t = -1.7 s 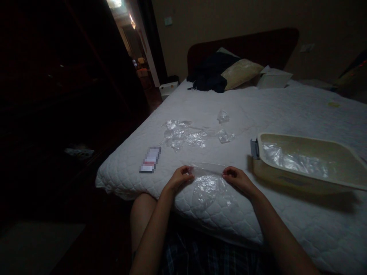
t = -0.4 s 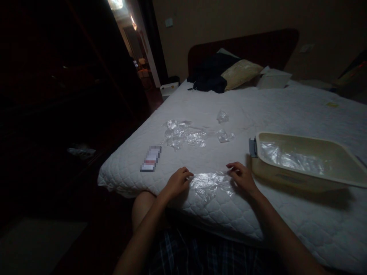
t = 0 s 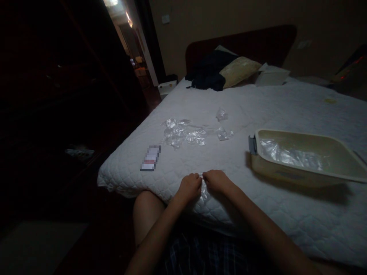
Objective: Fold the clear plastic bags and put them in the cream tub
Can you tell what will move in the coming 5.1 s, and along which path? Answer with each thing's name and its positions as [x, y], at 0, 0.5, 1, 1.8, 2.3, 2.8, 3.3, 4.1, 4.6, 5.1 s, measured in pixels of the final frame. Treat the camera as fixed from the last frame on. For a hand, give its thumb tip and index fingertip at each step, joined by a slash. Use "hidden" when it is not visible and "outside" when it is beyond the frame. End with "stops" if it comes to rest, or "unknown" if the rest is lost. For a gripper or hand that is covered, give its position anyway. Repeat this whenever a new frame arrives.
clear plastic bag: [205, 189] [208, 186] [211, 184] [209, 170] [209, 170] [209, 176] [206, 175] [204, 172] [207, 174] [212, 173]
left hand: [199, 184]/[200, 184] [194, 183]/[195, 184] [194, 182]/[192, 182] [196, 168]/[194, 167] [197, 171]/[195, 165] [194, 172]/[195, 169] [188, 168]/[190, 163] [199, 175]/[199, 174] [200, 177]/[198, 176] [194, 170]/[195, 172]
right hand: [206, 179]/[206, 180] [223, 174]/[222, 176] [225, 174]/[228, 175] [224, 171]/[224, 169] [223, 173]/[224, 169] [226, 173]/[226, 172] [231, 182]/[222, 180] [210, 175]/[207, 177] [218, 173]/[216, 174] [234, 176]/[230, 178]

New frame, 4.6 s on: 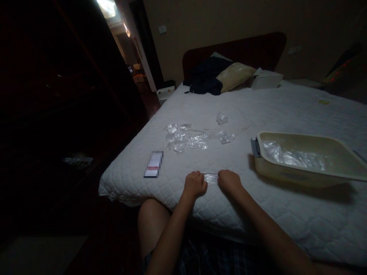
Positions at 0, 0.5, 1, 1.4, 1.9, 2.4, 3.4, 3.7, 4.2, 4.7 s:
clear plastic bag: [211, 178] [216, 177] [214, 178] [211, 180] [212, 181] [211, 180] [209, 170] [208, 169] stops
left hand: [204, 182]/[203, 181] [199, 174]/[199, 176] [196, 174]/[196, 176] [205, 199]/[207, 200] [198, 184]/[204, 180] [205, 182]/[206, 181] [205, 174]/[203, 178] [199, 180]/[203, 170] [202, 176]/[204, 171] [202, 176]/[204, 171]
right hand: [222, 177]/[220, 177] [239, 179]/[235, 181] [221, 185]/[217, 183] [218, 178]/[213, 177] [221, 183]/[215, 178] [219, 183]/[214, 182] [216, 177]/[209, 172] [216, 178]/[208, 174] [212, 185]/[210, 184] [213, 182]/[205, 174]

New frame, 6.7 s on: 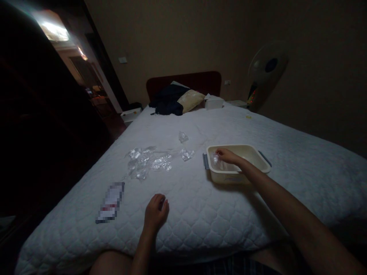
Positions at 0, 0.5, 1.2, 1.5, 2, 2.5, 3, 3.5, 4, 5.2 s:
clear plastic bag: [217, 160] [225, 153] [218, 159] [214, 163] [215, 161] hidden hidden hidden hidden hidden
clear plastic bag: [162, 163] [162, 163] [162, 163] [162, 163] [162, 163] [162, 163] [162, 163] [163, 168] [174, 185] [176, 196]
left hand: [166, 202]/[166, 199] [165, 202]/[166, 200] [166, 201]/[167, 201] [166, 201]/[167, 202] [166, 201]/[167, 202] [164, 200]/[166, 201] [163, 201]/[166, 202] [163, 201]/[166, 202] [163, 197]/[161, 191] [164, 190]/[166, 188]
right hand: [219, 156]/[215, 156] [226, 151]/[223, 150] [219, 152]/[217, 148] [214, 162]/[211, 160] [211, 157]/[209, 154] [184, 174]/[182, 173] [169, 176]/[165, 171] [172, 179]/[170, 179] [181, 185]/[180, 186] [186, 178]/[187, 177]

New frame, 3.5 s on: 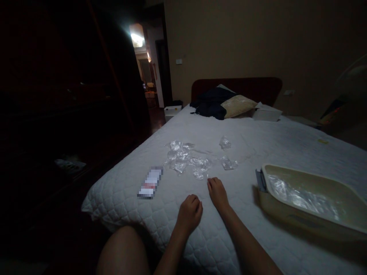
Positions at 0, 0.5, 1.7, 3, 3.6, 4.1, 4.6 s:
clear plastic bag: [201, 169] [213, 191] [212, 204] [211, 195] [223, 194] [215, 199] [213, 206]
left hand: [199, 204]/[201, 206] [200, 199]/[199, 192] [205, 193]/[205, 191] [197, 186]/[201, 182] [195, 187]/[201, 183] [204, 194]/[207, 192] [201, 194]/[203, 188]
right hand: [210, 183]/[207, 182] [225, 196]/[223, 196] [230, 190]/[231, 189] [209, 207]/[214, 192] [235, 201]/[232, 195] [225, 192]/[222, 190] [236, 189]/[231, 188]

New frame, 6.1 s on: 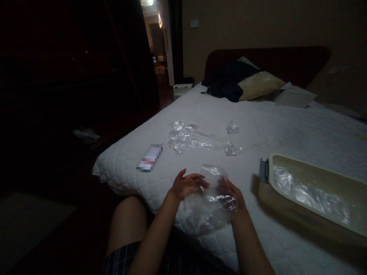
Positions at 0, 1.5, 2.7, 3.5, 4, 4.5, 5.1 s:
clear plastic bag: [212, 199] [213, 204] [204, 199] [201, 196] stops
left hand: [186, 168]/[203, 177] [199, 175]/[202, 179] [194, 162]/[192, 169] [191, 163]/[191, 167] [173, 171]/[172, 177] [173, 183]/[171, 188] [174, 193]/[174, 193]
right hand: [224, 179]/[222, 180] [232, 181]/[229, 177] [222, 172]/[222, 175] [220, 174]/[221, 175] [224, 172]/[224, 174] [216, 170]/[218, 174] [233, 171]/[230, 174]

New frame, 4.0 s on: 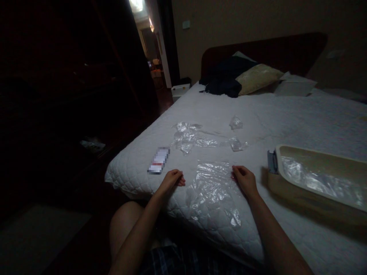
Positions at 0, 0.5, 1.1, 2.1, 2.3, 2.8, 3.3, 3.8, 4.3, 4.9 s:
left hand: [184, 171]/[183, 177] [185, 183]/[184, 188] [187, 192]/[186, 192] [184, 182]/[184, 188] [184, 182]/[184, 188] [186, 178]/[185, 183] [186, 183]/[187, 183] [194, 189]/[195, 190] [194, 183]/[193, 186] [193, 183]/[193, 186]
right hand: [233, 167]/[233, 169] [225, 166]/[228, 170] [242, 165]/[239, 168] [184, 208]/[183, 207] [187, 207]/[184, 205] [188, 205]/[187, 203] [189, 199]/[187, 200] [202, 183]/[200, 184] [207, 182]/[205, 179] [206, 182]/[205, 184]

